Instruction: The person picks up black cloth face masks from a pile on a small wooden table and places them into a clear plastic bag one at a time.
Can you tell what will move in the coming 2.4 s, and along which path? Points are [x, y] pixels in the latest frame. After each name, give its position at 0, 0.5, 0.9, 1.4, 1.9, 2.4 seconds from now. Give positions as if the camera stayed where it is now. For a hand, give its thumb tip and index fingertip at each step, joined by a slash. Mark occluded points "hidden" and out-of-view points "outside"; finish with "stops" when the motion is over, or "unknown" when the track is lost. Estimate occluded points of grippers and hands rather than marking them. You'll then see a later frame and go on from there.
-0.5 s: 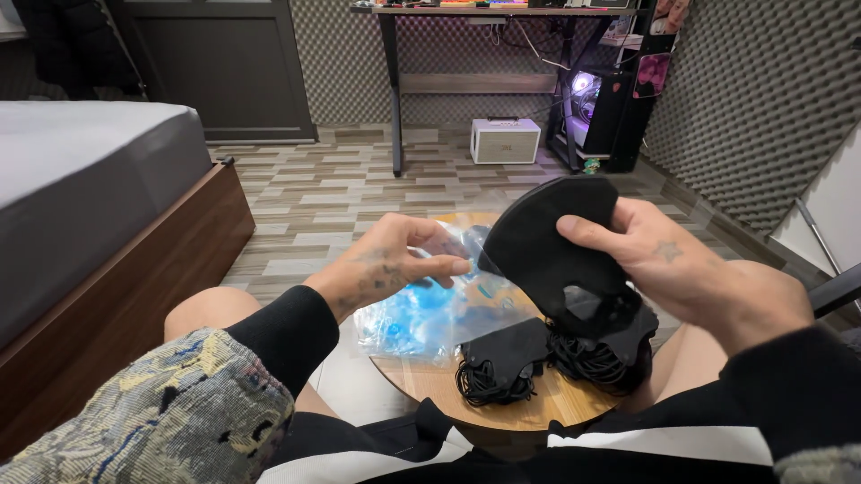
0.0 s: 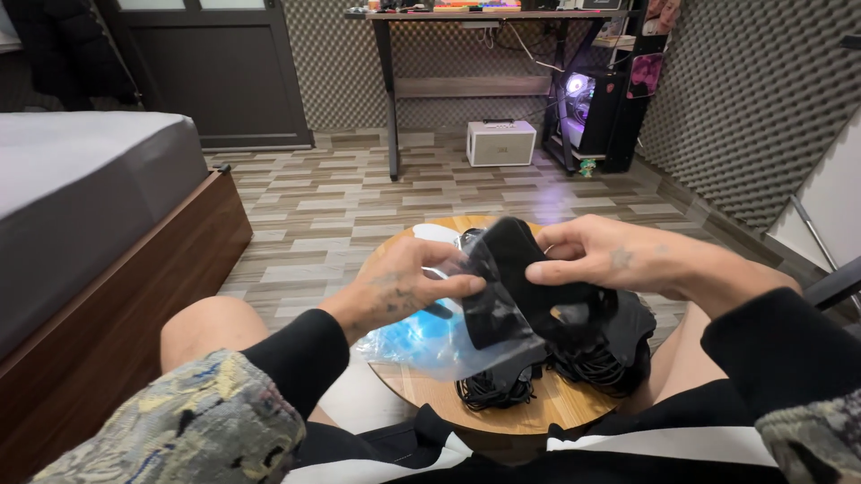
stack of black face masks: [527, 285] [522, 304] [524, 294] [507, 290] [488, 279] [488, 286]
clear plastic bag: [480, 312] [506, 302] [514, 289] [512, 293] [491, 273] [490, 278]
left hand: [485, 288]/[479, 279] [462, 225]/[446, 189] [497, 269]/[496, 264] [519, 268]/[499, 279] [481, 248]/[479, 257] [479, 262]/[474, 264]
right hand: [519, 288]/[519, 289] [543, 293]/[548, 303] [538, 283]/[534, 300] [529, 275]/[527, 290] [553, 263]/[543, 287] [530, 288]/[517, 291]

